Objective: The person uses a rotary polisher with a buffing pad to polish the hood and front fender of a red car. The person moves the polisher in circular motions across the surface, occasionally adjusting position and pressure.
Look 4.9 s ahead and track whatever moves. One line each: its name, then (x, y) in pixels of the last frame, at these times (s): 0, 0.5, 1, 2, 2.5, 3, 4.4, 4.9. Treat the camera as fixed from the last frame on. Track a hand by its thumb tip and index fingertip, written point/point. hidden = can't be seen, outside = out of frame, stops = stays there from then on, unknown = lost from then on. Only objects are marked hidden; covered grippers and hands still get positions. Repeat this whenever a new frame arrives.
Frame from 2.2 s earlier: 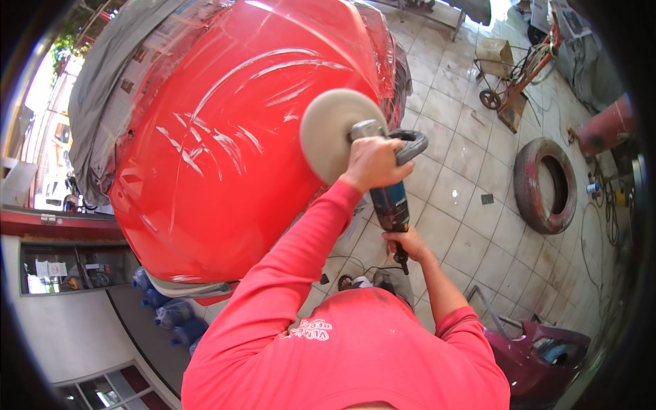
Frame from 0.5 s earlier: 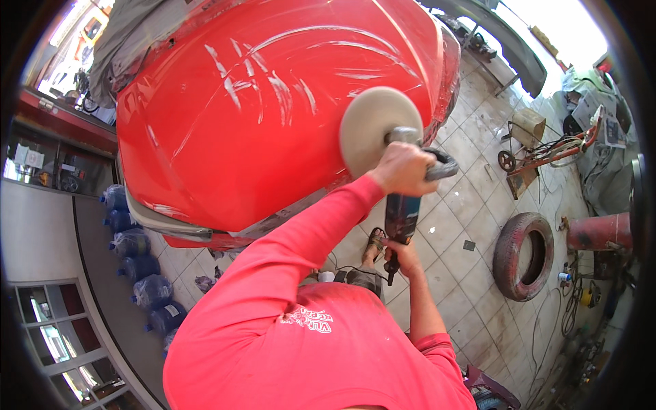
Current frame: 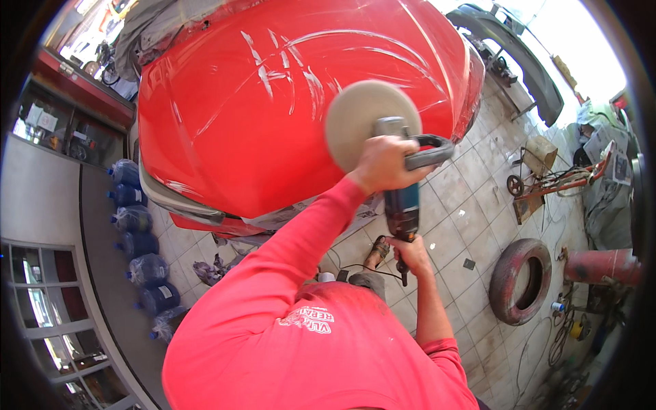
rotary polisher with buffing pad: (392, 159) (260, 212) (407, 147) (240, 217) (297, 208) (392, 157) (227, 243) (255, 233)
left hand: (427, 171)/(413, 160) (253, 208)/(245, 214) (440, 133)/(426, 126) (236, 220)/(229, 218) (306, 213)/(293, 209) (429, 171)/(415, 155) (227, 292)/(220, 281) (265, 277)/(255, 271)
right hand: (387, 240)/(393, 245) (315, 282)/(320, 262) (401, 241)/(407, 239) (296, 280)/(308, 273) (342, 280)/(348, 275) (395, 251)/(395, 249) (225, 289)/(224, 275) (280, 291)/(287, 279)

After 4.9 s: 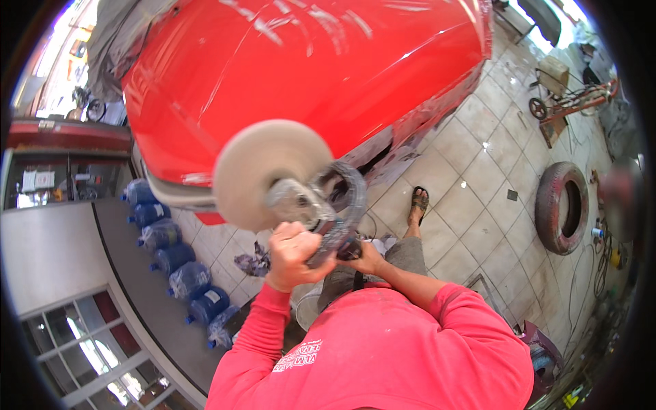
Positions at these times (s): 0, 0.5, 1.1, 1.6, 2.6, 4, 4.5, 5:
rotary polisher with buffing pad: (299, 205) (473, 106) (387, 141) (338, 155) (391, 107) (466, 101) (480, 100) (480, 57)
left hand: (329, 253)/(316, 249) (513, 127)/(505, 114) (425, 191)/(411, 181) (358, 177)/(345, 168) (440, 108)/(417, 96) (509, 108)/(499, 98) (524, 106)/(513, 99) (521, 62)/(508, 49)
right hand: (339, 263)/(343, 249) (448, 187)/(447, 191) (409, 234)/(412, 221) (396, 228)/(402, 214) (431, 199)/(430, 205) (467, 192)/(471, 198) (492, 184)/(496, 189) (493, 142)/(494, 146)

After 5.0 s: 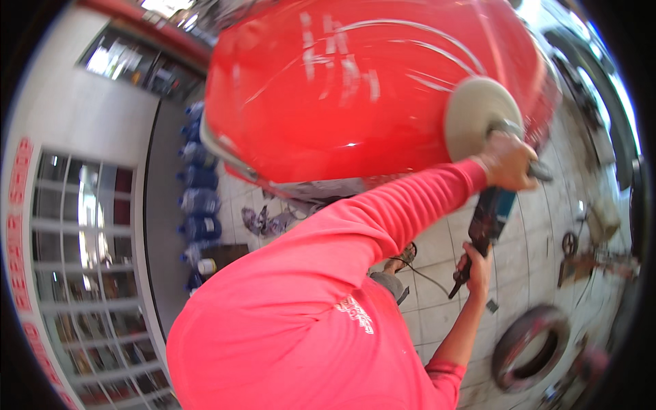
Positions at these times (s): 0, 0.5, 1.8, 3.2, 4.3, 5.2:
rotary polisher with buffing pad: (494, 159) (372, 173) (260, 203) (226, 172) (228, 170) (281, 225)
left hand: (531, 184)/(526, 164) (376, 208)/(364, 194) (245, 215)/(238, 214) (219, 173)/(218, 168) (217, 176)/(213, 172) (268, 231)/(275, 229)
right hand: (465, 244)/(465, 248) (374, 265)/(378, 263) (293, 268)/(308, 263) (255, 230)/(264, 232) (261, 225)/(272, 223) (305, 245)/(320, 231)

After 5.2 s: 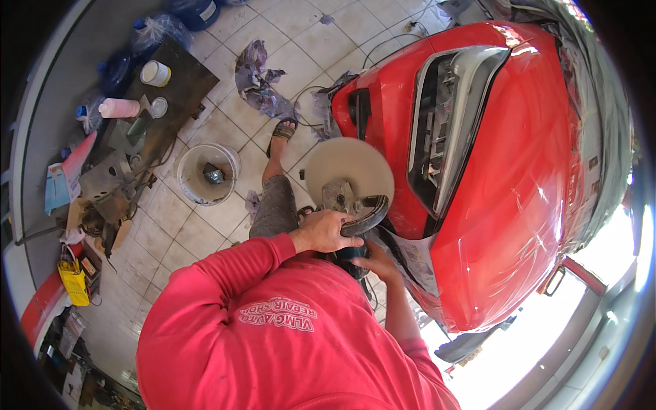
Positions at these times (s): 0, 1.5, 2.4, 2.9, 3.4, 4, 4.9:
rotary polisher with buffing pad: (344, 205) (360, 96) (376, 43) (330, 75) (384, 36) (320, 68) (270, 64)
left hand: (360, 243)/(352, 228) (373, 125)/(370, 114) (370, 50)/(374, 47) (334, 79)/(338, 76) (378, 44)/(380, 42) (324, 67)/(325, 63) (261, 69)/(255, 63)
right hand: (350, 261)/(356, 240) (333, 147)/(342, 146) (330, 60)/(355, 63) (299, 96)/(316, 104) (344, 53)/(357, 56) (297, 91)/(307, 93) (304, 96)/(308, 103)

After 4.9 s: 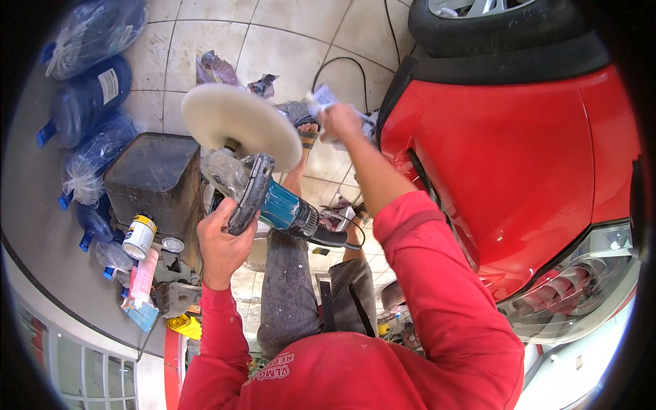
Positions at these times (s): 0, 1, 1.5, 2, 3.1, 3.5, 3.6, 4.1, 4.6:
rotary polisher with buffing pad: (256, 184) (315, 270) (325, 234) (325, 130) (392, 214) (387, 212) (392, 224) (404, 234) (430, 278)
small scrap of masking newspaper: (333, 108) (364, 158) (380, 185) stops
large sheet of masking newspaper: hidden (409, 218) hidden hidden (454, 279) stops
left hand: (254, 213)/(239, 216) (309, 288)/(298, 290) (337, 275)/(328, 268) (343, 153)/(340, 134) (408, 239)/(406, 223) (393, 239)/(391, 224) (398, 252)/(396, 237) (416, 275)/(420, 260) (432, 317)/(434, 309)
right hand: (323, 115)/(333, 116) (398, 237)/(398, 231) (346, 287)/(353, 246) (312, 182)/(329, 149) (391, 238)/(397, 213) (381, 240)/(395, 217) (386, 252)/(399, 229) (391, 266)/(408, 236) (415, 296)/(425, 279)

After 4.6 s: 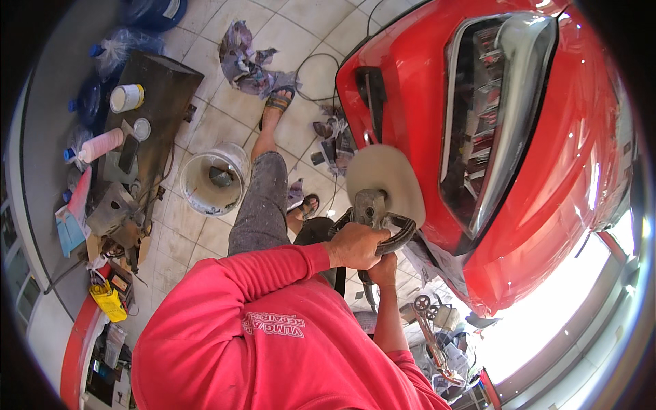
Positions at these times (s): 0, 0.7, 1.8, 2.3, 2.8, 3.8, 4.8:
rotary polisher with buffing pad: (375, 213) (344, 136) (366, 110) (378, 228) (367, 210) (392, 250) (360, 160)
large sheet of masking newspaper: (446, 269) (446, 269) (446, 269) (449, 266) (426, 270) (440, 292) (440, 292)
left hand: (378, 249)/(380, 238) (358, 189)/(359, 170) (397, 157)/(389, 138) (377, 253)/(382, 229) (370, 234)/(377, 209) (403, 301)/(405, 287) (388, 212)/(382, 206)
right hand: (357, 251)/(371, 237) (336, 180)/(357, 152) (332, 163)/(349, 139) (423, 238)/(424, 245) (417, 304)/(412, 306) (360, 287)/(373, 267) (332, 210)/(337, 192)

